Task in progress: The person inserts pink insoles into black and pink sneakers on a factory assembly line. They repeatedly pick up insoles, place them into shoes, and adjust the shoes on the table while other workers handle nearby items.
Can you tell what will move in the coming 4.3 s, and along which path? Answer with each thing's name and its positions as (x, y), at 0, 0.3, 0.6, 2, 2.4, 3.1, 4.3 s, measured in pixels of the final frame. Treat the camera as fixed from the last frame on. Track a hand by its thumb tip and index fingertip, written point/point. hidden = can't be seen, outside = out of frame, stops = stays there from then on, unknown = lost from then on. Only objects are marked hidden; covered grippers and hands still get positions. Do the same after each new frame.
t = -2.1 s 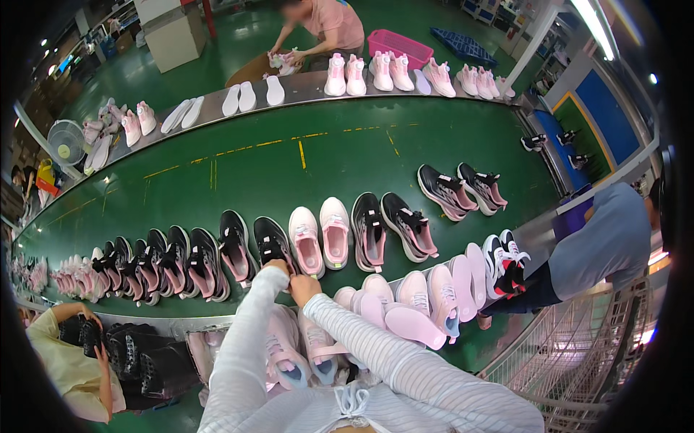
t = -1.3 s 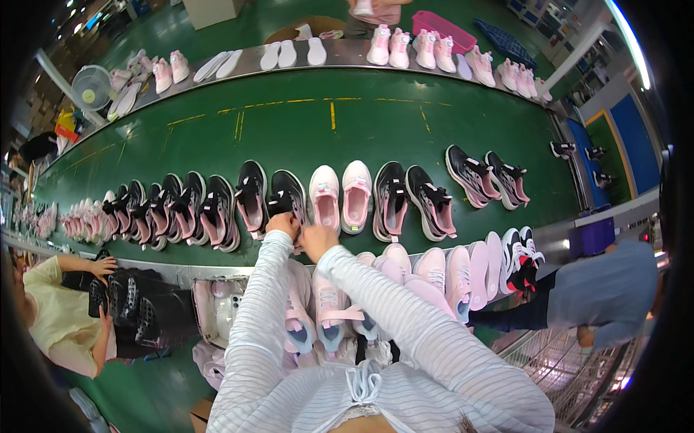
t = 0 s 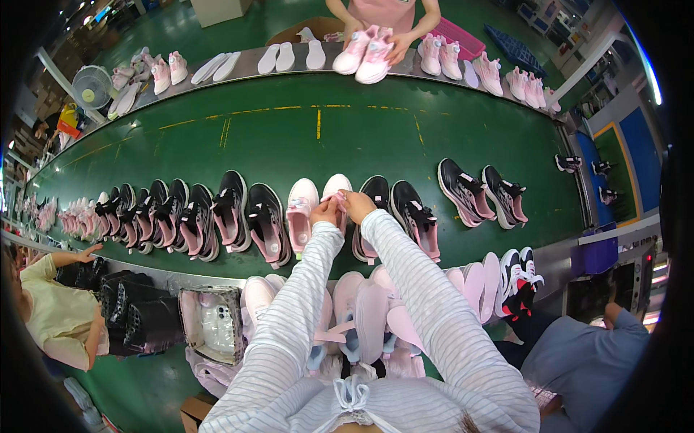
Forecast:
pale pink sneaker: (337, 204) (335, 205) (337, 210) (323, 212) (308, 211) stops
black sneaker with pink lining: (372, 206) (372, 206) (372, 206) (372, 206) (366, 211) (367, 209) (352, 211)
black sneaker with pink lining: (415, 220) (415, 220) (415, 220) (415, 220) (415, 220) (406, 216) (396, 211)
black sneaker with pink lining: (465, 192) (465, 192) (465, 192) (465, 192) (471, 209) (491, 209) (491, 209)
left hand: (334, 199)/(336, 200) (329, 206)/(329, 208) (221, 279)/(220, 290) (314, 255)/(319, 230) (356, 255)/(378, 233) (384, 251)/(379, 235) (339, 246)/(321, 230)
right hand: (342, 202)/(341, 192) (340, 200)/(340, 193) (343, 202)/(343, 193) (473, 247)/(475, 235) (473, 224)/(481, 223) (483, 281)/(485, 276) (480, 284)/(494, 268)

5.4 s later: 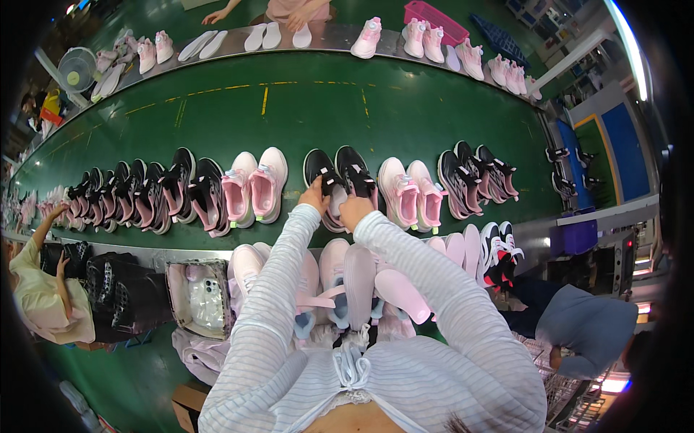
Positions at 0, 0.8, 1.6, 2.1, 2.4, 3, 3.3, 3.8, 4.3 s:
black sneaker with pink lining: (322, 186) (320, 188) (304, 178) (309, 183) (309, 186) (307, 184) stops
black sneaker with pink lining: (357, 178) (357, 178) (357, 178) (357, 178) (357, 178) (357, 178) (357, 178) (345, 181) (342, 176)
pink insole: (472, 249) (472, 249) (472, 249) (477, 250) (475, 250) (494, 226) (400, 212) (352, 204) hidden
left hand: (329, 194)/(319, 175) (317, 199)/(310, 188) (297, 203)/(293, 199) (309, 201)/(305, 199) (302, 177)/(303, 180) (310, 195)/(305, 196) (225, 259)/(220, 261) (342, 193)/(338, 172) (343, 176)/(339, 169)
right hand: (344, 215)/(348, 213) (333, 204)/(331, 203) (319, 218)/(322, 209) (469, 257)/(483, 250) (464, 264)/(479, 248) (485, 249)/(486, 244) (405, 215)/(399, 214) (351, 202)/(356, 204) (339, 193)/(342, 194)

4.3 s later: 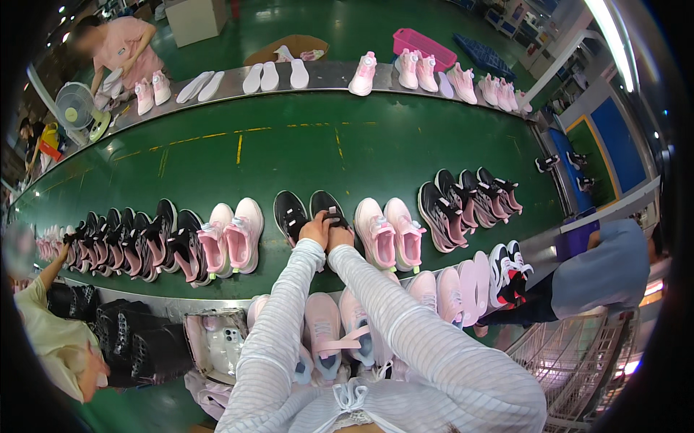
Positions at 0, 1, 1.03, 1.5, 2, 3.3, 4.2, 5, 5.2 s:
black sneaker with pink lining: (330, 218) (317, 227) (316, 227) (315, 241) (323, 231) stops
pale pink sneaker: (375, 233) (375, 233) (375, 233) (375, 233) (375, 233) (360, 224) (364, 228) stops
pink insole: (380, 323) (386, 317) (384, 317) (385, 311) (410, 264) hidden hidden hidden hidden
pink insole: (414, 327) (414, 327) (414, 327) (414, 327) (414, 327) (414, 327) (414, 327) (453, 303) (436, 261)
left hand: (330, 219)/(326, 211) (325, 243)/(321, 239) (324, 244)/(320, 240) (302, 267)/(304, 260) (319, 248)/(313, 244) (317, 248)/(312, 251) (368, 272)/(359, 246) (393, 237)/(386, 221) (394, 220)/(388, 216)
right hand: (329, 234)/(332, 235) (391, 350)/(406, 331) (388, 352)/(404, 333) (385, 345)/(400, 326) (417, 286)/(418, 280) (356, 228)/(357, 225) (457, 289)/(458, 277) (458, 324)/(466, 301) (447, 274)/(445, 274)

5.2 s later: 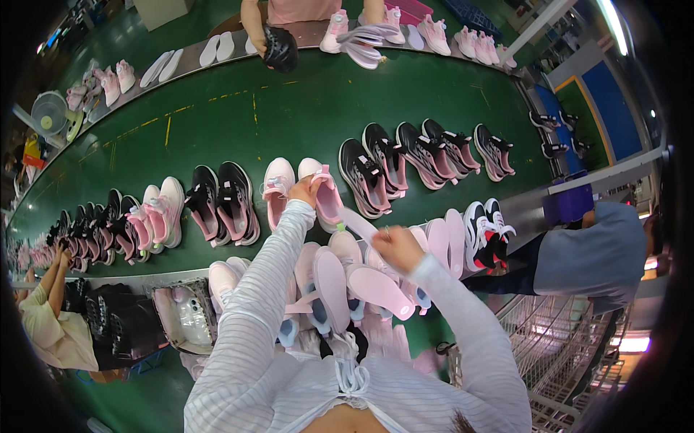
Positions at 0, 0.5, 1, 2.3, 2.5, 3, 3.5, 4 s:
stack of pink insoles: (367, 43) (367, 43) (367, 43) (450, 117) (528, 177) (541, 224) (549, 224) (526, 191)
stack of black insoles: (279, 49) (279, 49) (279, 49) (279, 49) (279, 49) (279, 49) (279, 49) (427, 162)
left hand: (322, 181)/(318, 177) (331, 188)/(325, 183) (323, 192)/(317, 185) (322, 204)/(317, 203) (314, 193)/(310, 190) (314, 165)/(320, 168) (337, 169)/(327, 170) (352, 157)/(364, 167)
right hand: (379, 243)/(378, 244) (327, 199)/(332, 198) (317, 198)/(319, 195) (462, 148)/(470, 130) (520, 201)/(534, 190) (535, 234)/(545, 234) (544, 230)/(548, 229) (526, 209)/(516, 200)

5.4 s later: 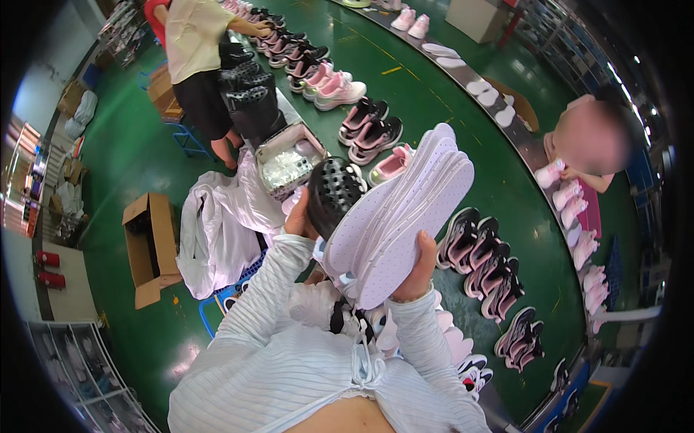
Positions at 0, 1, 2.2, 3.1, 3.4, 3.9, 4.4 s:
stack of pink insoles: (397, 214) (445, 202) (491, 265) (481, 348) (492, 333) (485, 327) (455, 355)
stack of black insoles: (334, 195) (411, 187) (425, 222) stops
left hand: (303, 188)/(326, 184) (405, 166)/(413, 174) (386, 199)/(389, 199) (381, 194)/(379, 189) (382, 165)/(375, 165) (377, 163)/(379, 157) (362, 171)/(362, 169)
right hand: (432, 235)/(403, 217) (454, 215)/(446, 208) (475, 280)/(483, 277) (473, 367)/(500, 370) (480, 348)/(498, 344) (477, 351)/(490, 342) (452, 377)/(476, 374)

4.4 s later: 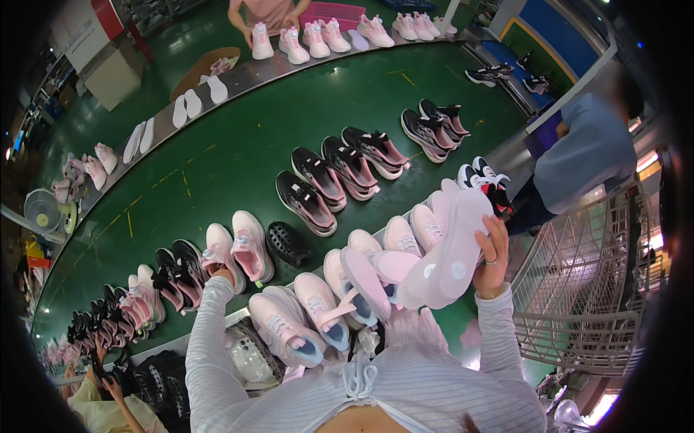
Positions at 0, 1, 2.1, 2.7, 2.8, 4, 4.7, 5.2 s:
pale pink sneaker: (222, 258) (228, 253) (264, 263) stops
stack of pink insoles: (448, 249) (447, 274) (418, 222) (418, 235) (417, 236) (415, 226) (400, 227) (398, 233)
left hand: (230, 278)/(227, 276) (227, 255)/(219, 249) (444, 271)/(405, 232) (418, 254)/(402, 234) (411, 255)/(409, 234) (418, 252)/(378, 238) (430, 249)/(414, 227) (407, 248)/(404, 227)
right hand: (471, 250)/(478, 234) (466, 270)/(475, 262) (438, 260)/(440, 210) (450, 258)/(453, 210) (451, 257)/(452, 215) (451, 245)/(449, 205) (447, 257)/(440, 210) (458, 246)/(450, 213)

